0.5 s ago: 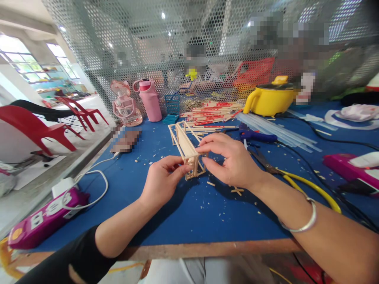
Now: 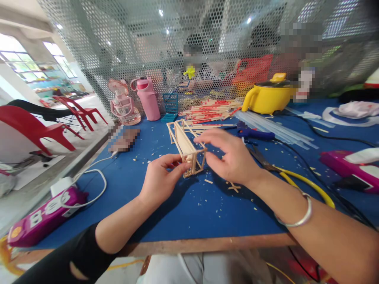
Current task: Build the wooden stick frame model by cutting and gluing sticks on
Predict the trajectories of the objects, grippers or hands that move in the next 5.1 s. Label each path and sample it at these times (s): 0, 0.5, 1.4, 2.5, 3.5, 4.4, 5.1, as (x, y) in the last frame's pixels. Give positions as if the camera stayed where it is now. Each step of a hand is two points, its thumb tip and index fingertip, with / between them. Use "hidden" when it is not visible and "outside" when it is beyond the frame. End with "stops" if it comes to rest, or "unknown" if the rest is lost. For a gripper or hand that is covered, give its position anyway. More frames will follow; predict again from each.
left hand: (190, 162)/(188, 160) (180, 174)/(180, 158) (169, 157)/(177, 155) (181, 176)/(169, 192) (231, 243)/(223, 246) (178, 159)/(178, 160) (191, 171)/(190, 160)
right hand: (211, 149)/(199, 140) (237, 187)/(235, 186) (207, 177)/(207, 183) (222, 196)/(219, 189) (230, 250)/(237, 260) (219, 143)/(220, 147) (220, 137)/(219, 138)

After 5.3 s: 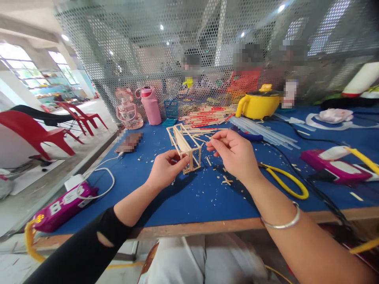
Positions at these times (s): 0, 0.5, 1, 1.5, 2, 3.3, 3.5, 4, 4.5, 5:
short wooden stick piece: (204, 142) (194, 150) (195, 147) (195, 148) (196, 148) (195, 148) (195, 148) (193, 152) (189, 155) (188, 153)
left hand: (191, 158)/(188, 160) (192, 162)/(189, 159) (194, 163)/(193, 159) (191, 164)/(190, 164) (191, 165)/(189, 166) (191, 163)/(190, 164) (193, 161)/(191, 160) (193, 157)/(192, 155) stops
right hand: (211, 139)/(211, 141) (200, 151)/(197, 152) (202, 147)/(199, 146) (203, 149)/(200, 150) (202, 151)/(200, 152) (203, 150)/(200, 151) (203, 150)/(200, 151) (199, 152)/(199, 154) (191, 155)/(192, 157) (190, 155)/(190, 156)

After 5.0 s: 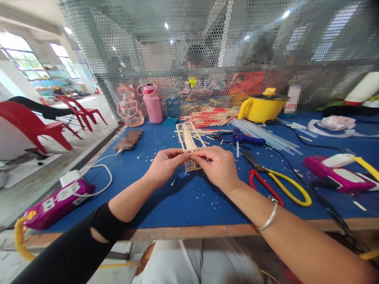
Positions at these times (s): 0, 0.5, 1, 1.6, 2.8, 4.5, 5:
red and yellow handled scissors: (259, 168) (259, 168) (259, 168) (259, 168) (259, 168) hidden (227, 217)
short wooden stick piece: (190, 154) (191, 153) (190, 155) (195, 150) (197, 180) hidden hidden
left hand: (191, 154)/(193, 153) (192, 153)/(193, 153) (191, 160)/(194, 154) (195, 156)/(192, 159) (198, 181)/(200, 186) (214, 183)/(216, 196) (211, 180)/(223, 187)
right hand: (192, 155)/(191, 156) (195, 156)/(192, 155) (195, 155)/(192, 156) (199, 151)/(198, 152) (201, 178)/(199, 182) unknown

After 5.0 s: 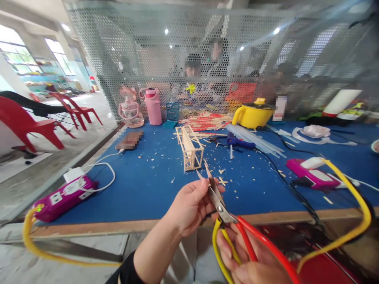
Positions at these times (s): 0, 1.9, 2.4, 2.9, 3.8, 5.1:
red and yellow handled scissors: (221, 210) hidden (223, 227) (263, 176) hidden (233, 208)
left hand: (208, 177)/(218, 183) (217, 194)/(216, 181) (198, 182)/(199, 177) (220, 199)/(219, 203) (218, 193)/(223, 203) (207, 204)/(217, 203)

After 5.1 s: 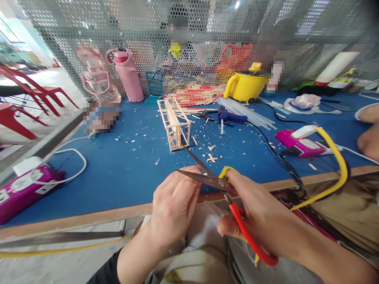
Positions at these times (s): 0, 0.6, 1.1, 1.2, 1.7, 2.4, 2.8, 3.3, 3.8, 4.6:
red and yellow handled scissors: (222, 184) (221, 177) (222, 180) (221, 180) (218, 181) (224, 175) (212, 183) (210, 186) (259, 167) (224, 132)
short wooden stick piece: hidden (201, 167) (204, 172) (204, 172) (202, 172) (207, 158) (199, 165) (196, 165) (197, 166) (204, 173)
left hand: (194, 182)/(204, 180) (195, 174)/(201, 175) (193, 179)/(201, 176) (194, 180)/(201, 176) (190, 179)/(199, 176) (204, 170)/(199, 153) (198, 163)/(209, 162) (200, 162)/(204, 169) (203, 165)/(207, 169) (210, 177)/(214, 160)
right hand: (213, 218)/(222, 195) (213, 206)/(222, 185) (212, 213)/(227, 190) (214, 211)/(228, 190) (214, 212)/(226, 191) (228, 195)/(226, 208) (246, 200)/(218, 221) (239, 190)/(205, 216) (247, 194)/(240, 204) (205, 162)/(209, 163)

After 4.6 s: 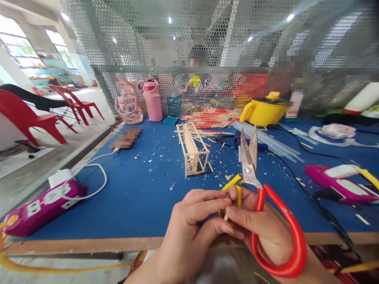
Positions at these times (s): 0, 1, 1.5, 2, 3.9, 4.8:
red and yellow handled scissors: (249, 171) (251, 179) hidden hidden (227, 223) (309, 216)
short wooden stick piece: (226, 217) (219, 210) (200, 190) (204, 194) (210, 194) hidden
left hand: (234, 224)/(238, 204) (223, 214)/(223, 203) (202, 189)/(209, 187) (205, 194)/(213, 191) (213, 196)/(220, 195) (226, 188)/(237, 181)
right hand: (229, 205)/(230, 203) (248, 205)/(232, 215) unknown

